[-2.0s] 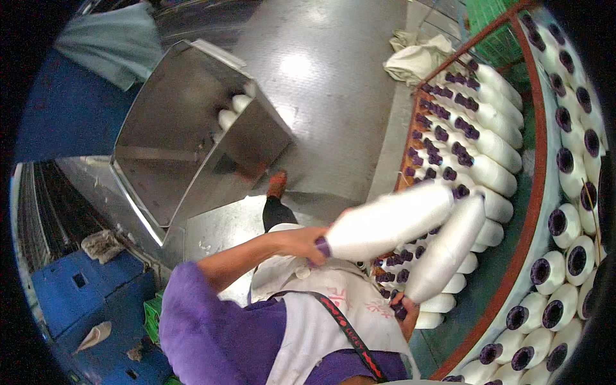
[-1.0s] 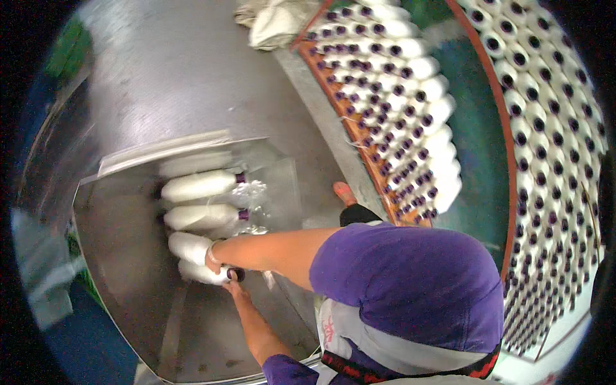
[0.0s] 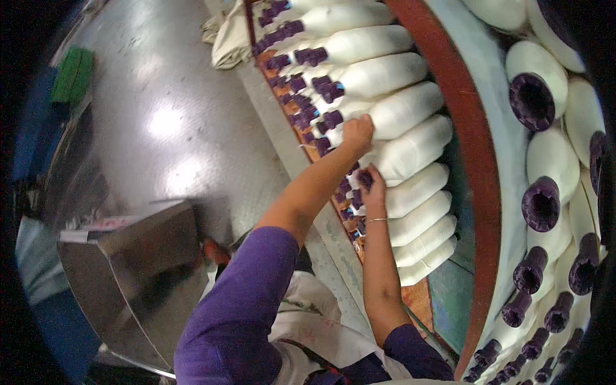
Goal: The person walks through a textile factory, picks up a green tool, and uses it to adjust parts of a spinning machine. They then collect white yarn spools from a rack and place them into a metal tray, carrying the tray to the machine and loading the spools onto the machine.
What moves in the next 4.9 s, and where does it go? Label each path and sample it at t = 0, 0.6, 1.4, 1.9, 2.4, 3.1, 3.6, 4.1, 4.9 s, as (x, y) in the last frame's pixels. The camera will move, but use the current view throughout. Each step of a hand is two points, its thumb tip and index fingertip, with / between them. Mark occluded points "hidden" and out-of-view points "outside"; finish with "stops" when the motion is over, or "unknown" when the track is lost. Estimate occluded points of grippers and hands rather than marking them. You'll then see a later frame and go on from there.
white yarn spool with purple core: (404, 111) (82, 319) (135, 290) hidden hidden hidden hidden hidden hidden
white yarn spool with purple core: (414, 151) (128, 239) (111, 281) hidden hidden hidden hidden hidden hidden
white yarn spool with purple core: hidden hidden hidden (355, 36) (354, 49) (72, 275) (121, 284) hidden hidden
white yarn spool with purple core: hidden hidden hidden (372, 69) (374, 71) (65, 260) (87, 267) hidden hidden
left hand: (366, 144)/(361, 122) (173, 361)/(176, 336) (162, 292)/(163, 290) (98, 192)/(92, 183) (327, 89)/(321, 61) (132, 339)/(130, 322) (143, 293)/(144, 293) (112, 264)/(106, 261) (394, 266)/(392, 252)
right hand: (369, 169)/(366, 167) (234, 311)/(231, 285) (155, 290)/(152, 283) (250, 152)/(259, 145) (348, 97)/(343, 103) (152, 303)/(153, 291) (123, 274)/(119, 270) (124, 265)/(121, 252) (399, 271)/(398, 269)

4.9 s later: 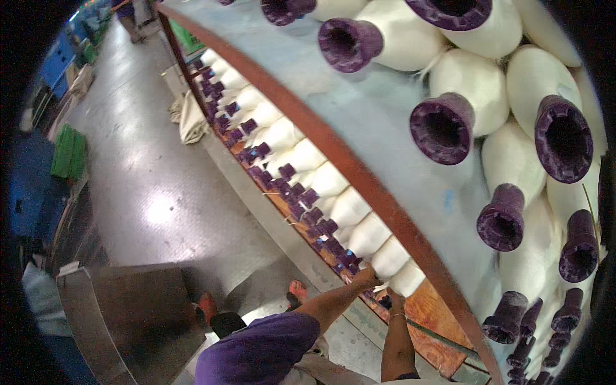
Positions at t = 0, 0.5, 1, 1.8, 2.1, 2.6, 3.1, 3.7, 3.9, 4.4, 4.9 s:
white yarn spool with purple core: (390, 258) (296, 274) (91, 321) (160, 336) (152, 341) (172, 337) (176, 333) hidden hidden hidden hidden
white yarn spool with purple core: (408, 278) (366, 266) (94, 298) (129, 310) (133, 313) (126, 306) (121, 316) (124, 332) hidden hidden hidden
white yarn spool with purple core: hidden hidden hidden hidden hidden hidden hidden hidden hidden (375, 229) (356, 243)
white yarn spool with purple core: hidden hidden hidden hidden hidden hidden hidden hidden hidden (390, 266) (381, 275)
left hand: (385, 280)/(379, 267) (268, 347)/(276, 328) (123, 353)/(124, 347) (172, 352)/(180, 352) (166, 353)/(171, 352) (199, 331)/(200, 328) (200, 326)/(201, 328) (141, 357)/(141, 359) (107, 326)/(102, 324) (267, 299)/(274, 288) (343, 265)/(337, 238)
right hand: (392, 284)/(393, 284) (355, 328)/(354, 325) (125, 343)/(127, 325) (135, 317)/(142, 309) (140, 318)/(146, 302) (136, 316)/(139, 297) (126, 325)/(131, 311) (138, 350)/(139, 345) (109, 330)/(108, 324) (334, 332)/(336, 332) (350, 289)/(356, 282)

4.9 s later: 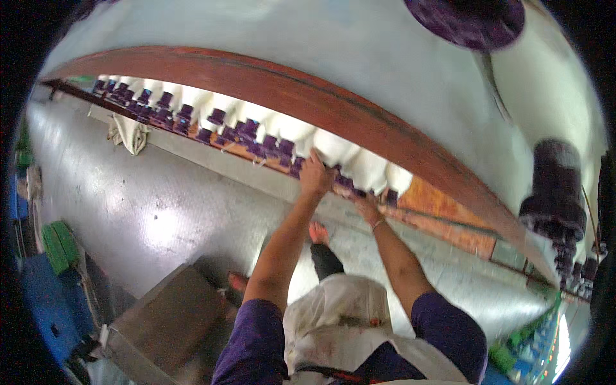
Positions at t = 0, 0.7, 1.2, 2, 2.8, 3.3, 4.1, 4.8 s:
white yarn spool with purple core: (329, 146) (189, 319) (147, 379) hidden hidden hidden hidden hidden
white yarn spool with purple core: (369, 168) (205, 308) outside hidden hidden hidden hidden hidden
white yarn spool with purple core: hidden hidden hidden (308, 93) (226, 151) (136, 367) hidden hidden
white yarn spool with purple core: hidden hidden hidden (339, 120) (302, 115) (125, 334) hidden hidden
white yarn spool with purple core: hidden hidden hidden hidden hidden hidden (221, 111) (214, 60)
left hand: (329, 175)/(310, 150) (262, 359)/(247, 330) (179, 363)/(180, 361) (140, 265)/(132, 256) (247, 215)/(251, 214) outside/(187, 378) (129, 324)/(124, 323) (224, 125)/(222, 122)
right hand: (352, 197)/(355, 188) (331, 293)/(323, 283) (152, 362)/(159, 363) (250, 205)/(267, 193) (330, 168)/(328, 171) (177, 364)/(175, 348) (165, 282)/(162, 276) (263, 100)/(264, 102)

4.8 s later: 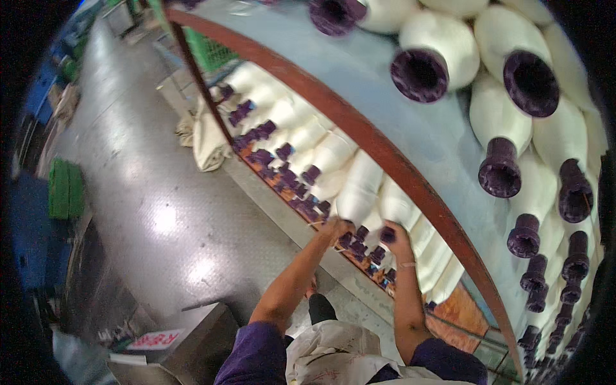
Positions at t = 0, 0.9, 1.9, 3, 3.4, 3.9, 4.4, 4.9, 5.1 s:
white yarn spool with purple core: (360, 188) outside hidden hidden hidden hidden hidden hidden hidden
white yarn spool with purple core: (398, 202) outside hidden hidden hidden hidden hidden hidden hidden
white yarn spool with purple core: hidden hidden (286, 90) outside outside hidden hidden hidden hidden
white yarn spool with purple core: hidden hidden (304, 108) outside (158, 383) hidden hidden hidden hidden
white yarn spool with purple core: hidden hidden hidden hidden (269, 144) (288, 102) (215, 186) outside outside
white yarn spool with purple core: hidden hidden hidden hidden (296, 166) (328, 133) (284, 167) outside hidden
left hand: (346, 232)/(341, 224) outside (261, 117)/(253, 100) outside outside (287, 160)/(278, 138) (262, 245)/(265, 239) outside outside
right hand: (385, 225)/(384, 227) outside (288, 129)/(285, 132) outside (182, 381)/(173, 374) (321, 170)/(321, 174) (323, 217)/(320, 219) outside outside

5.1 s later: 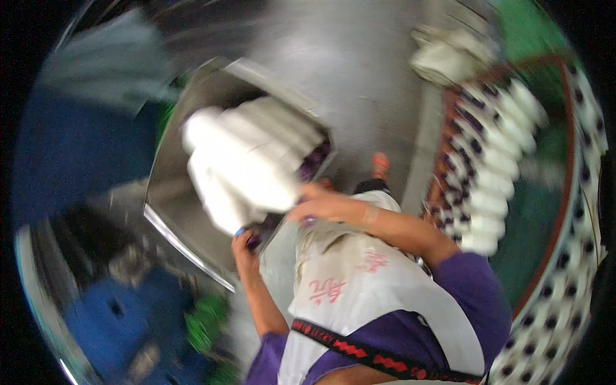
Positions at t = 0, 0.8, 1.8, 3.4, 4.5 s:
white yarn spool with purple core: (530, 104) (530, 104) (396, 122) hidden hidden
white yarn spool with purple core: (523, 129) (523, 129) (427, 159) hidden hidden
white yarn spool with purple core: hidden hidden hidden (504, 131) (232, 160)
white yarn spool with purple core: hidden hidden hidden (490, 144) (293, 141)
left hand: (249, 230)/(250, 225) (469, 94)/(480, 86) (346, 206)/(351, 192) (481, 130)/(484, 116) (265, 215)/(263, 208)
right hand: (293, 217)/(290, 210) (478, 107)/(479, 110) (419, 203)/(411, 190) (461, 130)/(464, 128) (335, 206)/(328, 191)

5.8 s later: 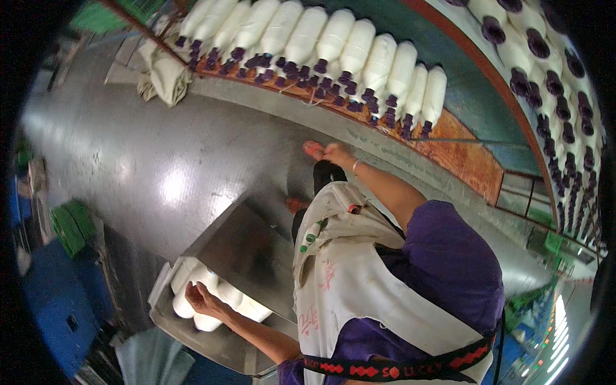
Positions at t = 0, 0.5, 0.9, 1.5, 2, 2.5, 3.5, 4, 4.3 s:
white yarn spool with purple core: hidden (415, 74) (415, 74) (410, 100) (303, 280) (262, 334) hidden hidden hidden
white yarn spool with purple core: (434, 94) (434, 94) (434, 94) (443, 106) (318, 194) (239, 340) hidden hidden hidden
white yarn spool with purple core: hidden hidden hidden hidden hidden hidden (365, 47) (293, 113) (201, 282)
white yarn spool with purple core: hidden hidden hidden hidden hidden hidden (386, 58) (339, 94) (206, 232)
left hand: (200, 282)/(194, 281) (333, 176)/(334, 168) (377, 147)/(370, 134) (406, 127)/(406, 130) (372, 282)/(360, 271) (277, 331)/(271, 343) (366, 81)/(353, 76) (327, 177)/(317, 164) (279, 284)/(267, 278)
right hand: (327, 160)/(327, 158) (377, 177)/(378, 177) (411, 141)/(414, 141) (442, 129)/(438, 129) (406, 209)/(388, 205) (288, 331)/(275, 320) (374, 87)/(372, 87) (371, 138)/(365, 136) (297, 236)/(292, 231)

